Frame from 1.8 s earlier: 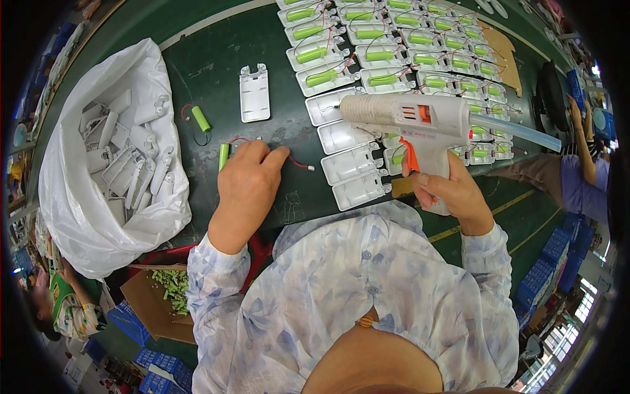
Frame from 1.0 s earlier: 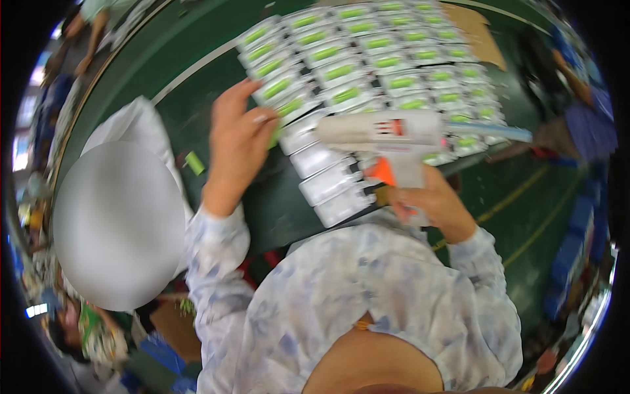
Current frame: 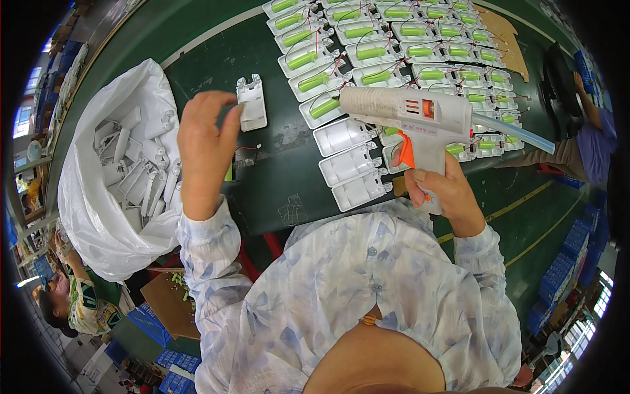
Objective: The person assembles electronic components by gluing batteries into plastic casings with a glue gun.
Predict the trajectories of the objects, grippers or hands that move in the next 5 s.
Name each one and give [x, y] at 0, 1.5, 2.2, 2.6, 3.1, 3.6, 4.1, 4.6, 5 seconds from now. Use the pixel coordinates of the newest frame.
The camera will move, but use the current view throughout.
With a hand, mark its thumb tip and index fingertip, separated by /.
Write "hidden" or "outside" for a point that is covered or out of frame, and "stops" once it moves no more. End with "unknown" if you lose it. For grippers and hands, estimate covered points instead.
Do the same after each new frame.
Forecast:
white hot glue gun with orange trigger: [423, 118] [429, 157] [441, 169] [439, 156] [441, 166] [436, 188] [438, 189] [446, 187] [407, 186]
green battery with wire lead: [229, 171] [294, 159] [323, 143] [338, 135] stops
green battery with wire lead: [204, 129] [204, 129] [204, 129] [204, 129] [203, 125] [242, 144] [246, 147] [250, 140] [237, 166]
left hand: [239, 109]/[236, 99] [296, 142]/[296, 135] [346, 130]/[354, 124] [258, 112]/[255, 110] [211, 120]/[198, 120] [238, 144]/[228, 137] [247, 152]/[233, 134] [247, 144]/[245, 137] [229, 154]/[229, 149]
right hand: [418, 174]/[399, 157] [423, 209]/[411, 191] [431, 221]/[416, 193] [426, 211]/[411, 182] [428, 215]/[415, 198] [430, 235]/[417, 204] [430, 237]/[418, 211] [431, 236]/[416, 215] [410, 238]/[395, 221]

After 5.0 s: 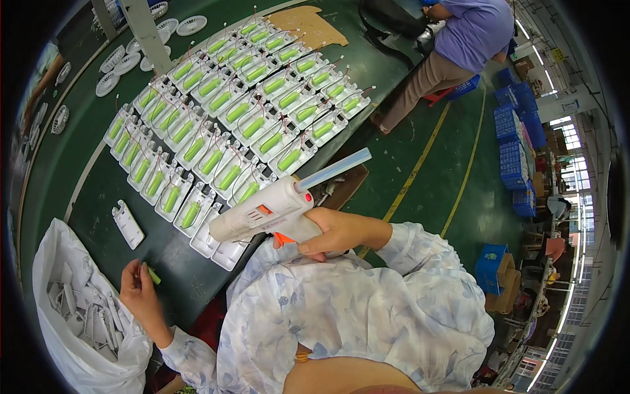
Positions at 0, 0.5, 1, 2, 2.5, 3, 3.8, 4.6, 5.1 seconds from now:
white hot glue gun with orange trigger: [271, 214] [302, 198] [306, 201] [299, 199] [300, 197] [294, 192] [296, 179] [288, 170] [295, 177]
green battery with wire lead: [153, 276] [203, 237] hidden hidden hidden [212, 230] stops
left hand: [142, 269]/[140, 264] [201, 231]/[202, 222] [216, 223]/[219, 213] [217, 217]/[218, 210] [217, 217]/[218, 208] [220, 254]/[209, 247] [246, 262]/[224, 250] [209, 369]/[192, 382] [203, 361]/[192, 373]
right hand: [302, 252]/[283, 247] [321, 242]/[296, 227] [324, 243]/[298, 222] [318, 238]/[299, 222] [322, 240]/[296, 217] [312, 237]/[291, 223] [323, 220]/[295, 198] [321, 209]/[291, 187] [324, 219]/[295, 197]

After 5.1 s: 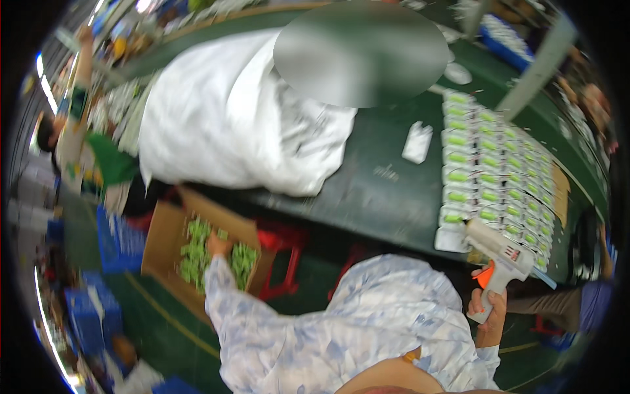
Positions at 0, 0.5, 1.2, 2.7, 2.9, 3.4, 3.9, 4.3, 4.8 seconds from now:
white hot glue gun with orange trigger: [506, 258] [503, 256] [507, 255] [507, 255] [509, 255] [512, 255] [511, 252] [516, 269] [511, 270]
handful of green wired batteries: hidden hidden [181, 244] [378, 144] stops
left hand: [237, 238]/[215, 227] [230, 233]/[214, 222] [184, 239]/[179, 238] [354, 140]/[355, 120] [346, 267]/[349, 270] [350, 233]/[351, 230] [351, 240]/[353, 236] [347, 221]/[351, 216] [357, 234]/[360, 226]
right hand: [492, 292]/[487, 266] [486, 292]/[477, 269] [491, 293]/[483, 264] [494, 290]/[483, 262] [497, 291]/[486, 262] [507, 290]/[494, 265] [501, 286]/[492, 262] [492, 298]/[494, 268] [483, 302]/[488, 269]

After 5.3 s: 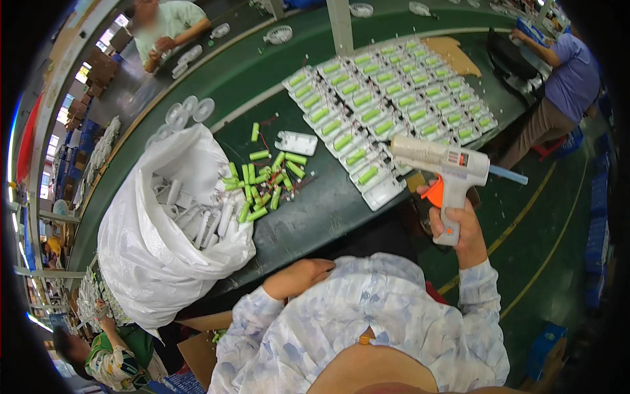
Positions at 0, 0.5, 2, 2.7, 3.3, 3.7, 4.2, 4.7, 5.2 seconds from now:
white hot glue gun with orange trigger: [453, 164] [466, 164] [459, 181] [456, 175] [458, 175] [457, 175] [459, 175] [461, 178] [462, 198]
white plastic casing: [296, 144] [306, 142] [294, 127] stops
green battery with wire lead: hidden hidden [206, 142] [231, 146] hidden hidden hidden hidden hidden
left hand: [329, 276]/[335, 265] [307, 151]/[304, 148] [220, 143]/[213, 135] [228, 148]/[224, 148] [246, 171]/[243, 169] [264, 177]/[258, 169] [249, 167]/[246, 167] [301, 173]/[298, 165] [331, 193]/[325, 174]
right hand: [451, 212]/[433, 182] [463, 211]/[445, 181] [457, 222]/[438, 195] [456, 219]/[436, 191] [456, 217]/[437, 189] [455, 216]/[437, 189] [456, 217]/[438, 190] [459, 219]/[440, 192] [459, 238]/[443, 214]

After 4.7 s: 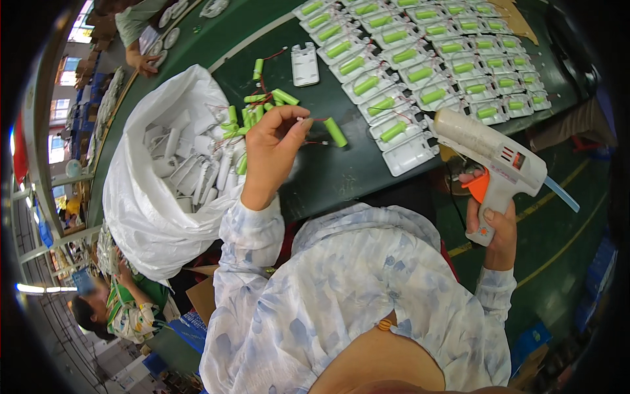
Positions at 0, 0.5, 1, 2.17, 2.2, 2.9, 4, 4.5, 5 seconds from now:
white hot glue gun with orange trigger: [504, 162] [500, 187] [472, 198] [481, 200] [481, 200] [483, 199] [500, 173] [477, 127] [447, 102]
white plastic casing: [305, 65] [305, 65] [305, 65] [305, 65] [305, 65] [305, 65] [305, 65] [321, 79] [319, 115]
green battery with wire lead: [335, 132] hidden hidden hidden hidden [405, 151] stops
left hand: [309, 122]/[307, 112] [347, 145]/[341, 122] [338, 133]/[337, 129] [408, 147]/[414, 146] [408, 147]/[414, 146] [395, 180]/[392, 167] [319, 90]/[313, 80] [322, 109]/[318, 103] [318, 148]/[315, 138]
right hand: [491, 212]/[476, 169] [485, 235]/[474, 196] [462, 243]/[457, 211] [466, 247]/[459, 216] [467, 246]/[459, 216] [465, 242]/[460, 214] [486, 225]/[465, 183] [466, 188]/[445, 140] [447, 159]/[422, 118]

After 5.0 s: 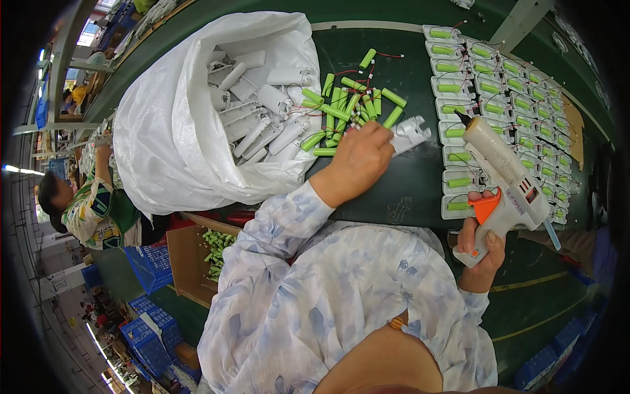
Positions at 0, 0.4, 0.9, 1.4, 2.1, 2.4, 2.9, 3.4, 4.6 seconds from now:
white hot glue gun with orange trigger: [512, 192] [510, 202] [507, 209] [504, 207] [507, 225] [506, 220] [507, 216] [505, 214] [513, 195]
white plastic casing: [407, 136] [409, 135] [409, 135] [409, 135] [409, 135] [409, 135] [405, 110] [398, 105] [398, 105]
handful of white plastic casings: hidden hidden [250, 121] [395, 187] [415, 187] [419, 189] [419, 178] [420, 174] [413, 170]
left hand: [385, 161]/[389, 153] [287, 141]/[278, 101] [254, 140]/[244, 108] [370, 190]/[390, 155] [396, 224]/[406, 187] [401, 220]/[410, 176] [397, 203]/[412, 167] [399, 199]/[416, 170] [372, 78]/[375, 72]
right hand: [492, 234]/[485, 189] [488, 242]/[481, 199] [483, 247]/[478, 203] [481, 248]/[473, 205] [480, 259]/[473, 218] [479, 256]/[472, 215] [480, 252]/[472, 212] [478, 250]/[471, 211] [485, 238]/[480, 198]

